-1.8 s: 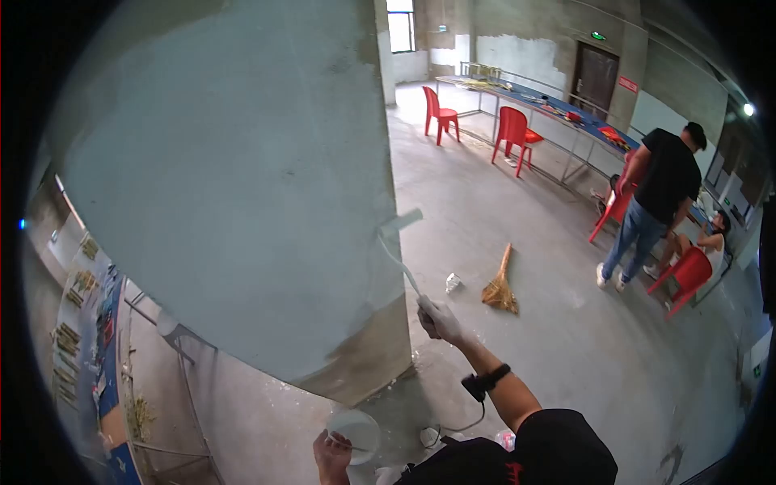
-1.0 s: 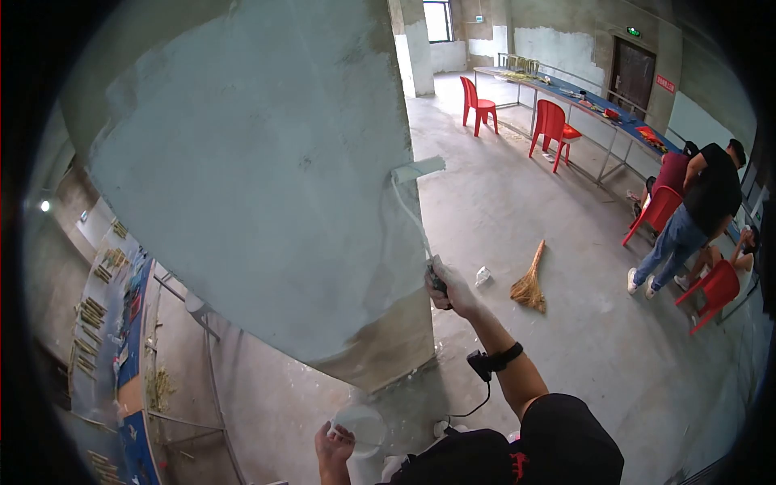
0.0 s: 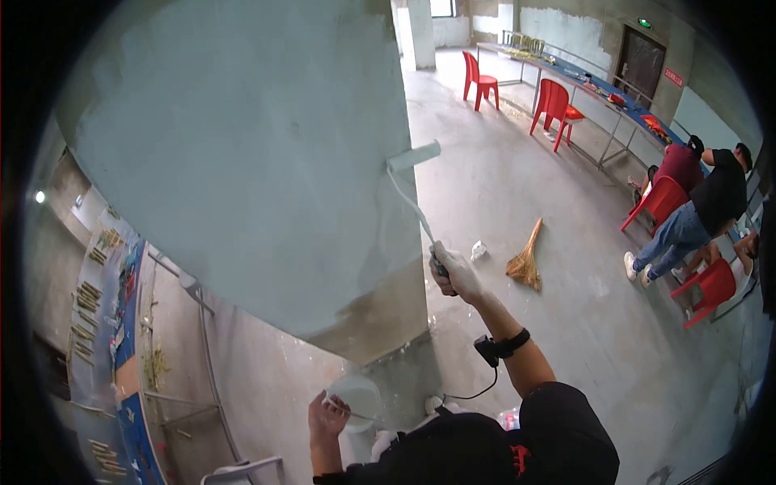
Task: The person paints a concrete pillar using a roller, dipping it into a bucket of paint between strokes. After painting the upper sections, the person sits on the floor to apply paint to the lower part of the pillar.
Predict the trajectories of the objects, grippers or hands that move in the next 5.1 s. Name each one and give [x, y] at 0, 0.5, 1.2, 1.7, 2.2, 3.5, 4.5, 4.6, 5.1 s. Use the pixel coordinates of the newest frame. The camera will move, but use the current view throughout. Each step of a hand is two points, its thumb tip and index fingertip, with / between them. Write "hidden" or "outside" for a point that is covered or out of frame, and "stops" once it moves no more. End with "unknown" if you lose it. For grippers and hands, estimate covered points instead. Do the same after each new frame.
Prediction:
small paint roller with black handle: [411, 204] [397, 384] [384, 386] [381, 389] [380, 388] [390, 399] [392, 393] stops
small translucent paint bucket: [354, 403] [340, 390] [359, 383] [357, 381] [354, 385] [363, 391] [355, 391] stops
left hand: [323, 391]/[330, 398] [321, 384]/[330, 385] [342, 376]/[350, 378] [341, 375]/[350, 377] [331, 378]/[341, 378] [345, 386]/[354, 387] [333, 384]/[341, 384] stops
right hand: [440, 243]/[440, 271] [438, 376]/[462, 376] [411, 377]/[407, 365] [409, 412]/[392, 370] [453, 339]/[409, 342] [419, 402]/[420, 401] [431, 396]/[448, 390] stops

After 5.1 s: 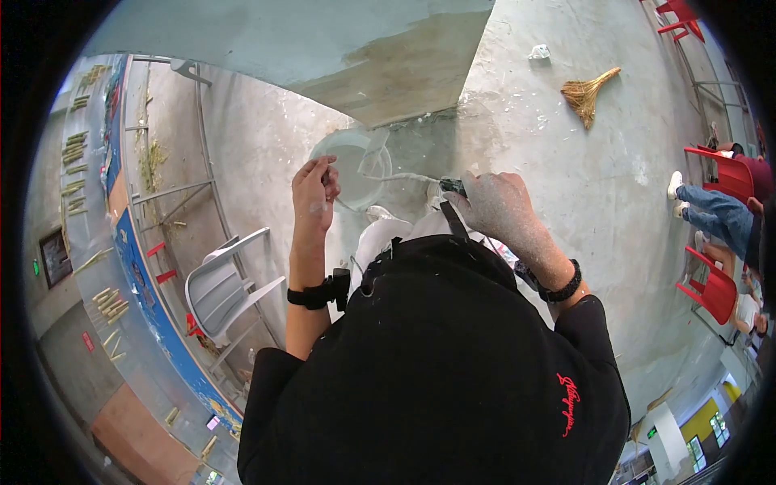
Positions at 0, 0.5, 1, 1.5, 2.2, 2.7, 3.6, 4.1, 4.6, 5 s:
small paint roller with black handle: [403, 176] [408, 160] [418, 133] [478, 69] [462, 47] [466, 46] [462, 48] [456, 57] [465, 39] [473, 18]
right hand: [454, 197]/[477, 194] [458, 186]/[479, 185] [471, 166]/[491, 173] [505, 122]/[511, 133] [482, 91]/[475, 110] [489, 91]/[485, 109] [486, 94]/[481, 119] [479, 102]/[474, 126] [483, 88]/[476, 116] [493, 71]/[482, 97]

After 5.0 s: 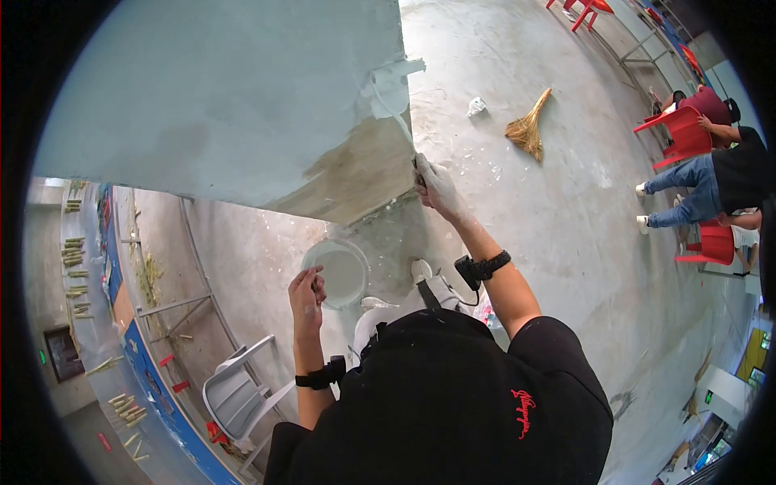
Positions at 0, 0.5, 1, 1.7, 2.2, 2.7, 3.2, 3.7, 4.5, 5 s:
small paint roller with black handle: [393, 114] [395, 137] [394, 108] [393, 109] [396, 138] [384, 123] [392, 146] [392, 138] [380, 139] [399, 139]
right hand: [421, 155]/[419, 181] [421, 171]/[424, 197] [423, 151]/[421, 177] [422, 154]/[423, 181] [423, 174]/[427, 200] [410, 164]/[411, 186] [418, 181]/[422, 204] [415, 178]/[416, 198] [404, 178]/[408, 198] [422, 178]/[422, 201]

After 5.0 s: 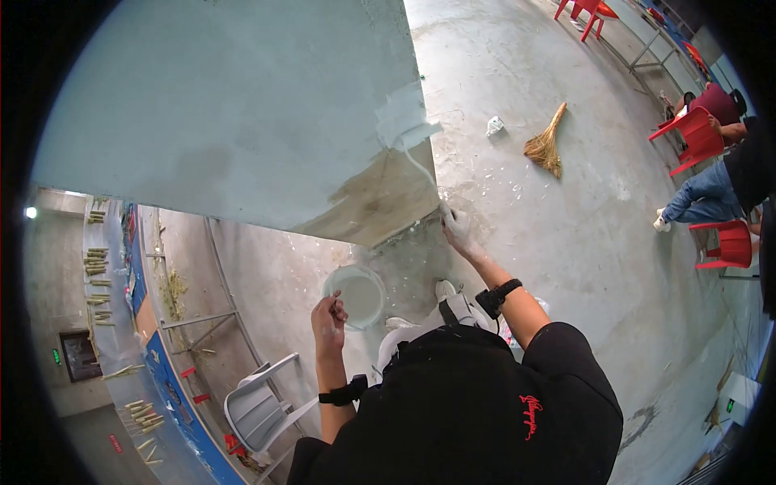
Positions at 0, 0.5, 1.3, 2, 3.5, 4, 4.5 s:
small paint roller with black handle: [418, 165] [420, 164] [407, 174] [400, 131] [408, 135] [393, 107] [387, 102]
right hand: [442, 203]/[442, 225] [445, 198]/[448, 223] [433, 208]/[437, 230] [433, 180]/[435, 206] [447, 176]/[448, 200] [434, 156]/[438, 183] [428, 149]/[429, 176]

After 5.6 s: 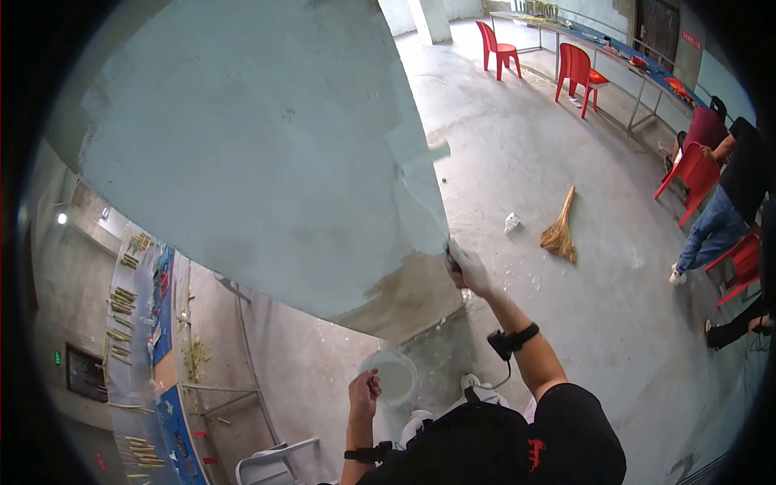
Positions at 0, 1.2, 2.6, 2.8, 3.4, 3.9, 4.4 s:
small paint roller with black handle: [420, 200] [336, 51] [345, 50] [387, 139] outside [367, 32] [424, 206]
right hand: [452, 242]/[455, 268] [388, 103]/[393, 144] [396, 107]/[398, 148] [426, 191]/[426, 222] [418, 43]/[426, 92] [417, 89]/[422, 134] [456, 246]/[457, 273]

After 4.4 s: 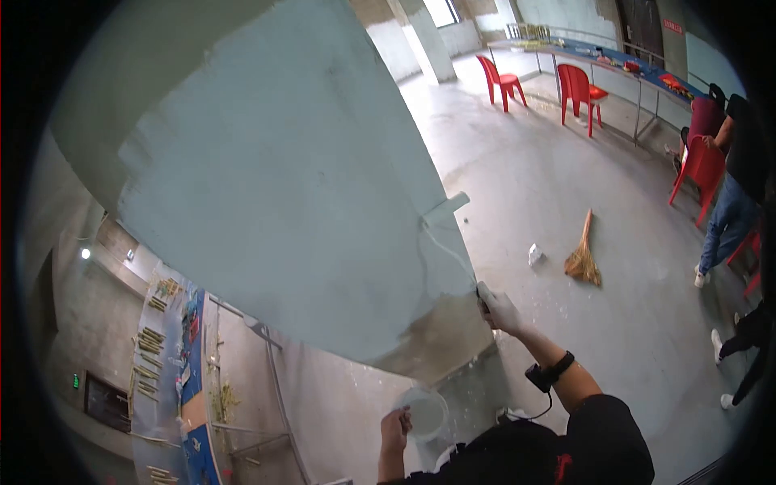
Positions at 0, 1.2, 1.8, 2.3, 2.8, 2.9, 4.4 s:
small paint roller with black handle: [447, 250] [421, 210] [454, 283] [402, 162] [441, 263] [443, 274] [450, 285]
small translucent paint bucket: [421, 413] [421, 425] [410, 426] [409, 418] [389, 427] [382, 430] [403, 443]
left hand: [401, 411]/[408, 408] [402, 423]/[408, 420] [395, 421]/[401, 418] [396, 411]/[403, 411] [380, 414]/[387, 416] [374, 416]/[381, 419] [389, 438]/[395, 441]
right hand: [480, 285]/[483, 310] [450, 260]/[450, 279] [481, 311]/[483, 334] [441, 209]/[444, 245] [469, 293]/[471, 322] [471, 305]/[473, 331] [476, 318]/[480, 336]

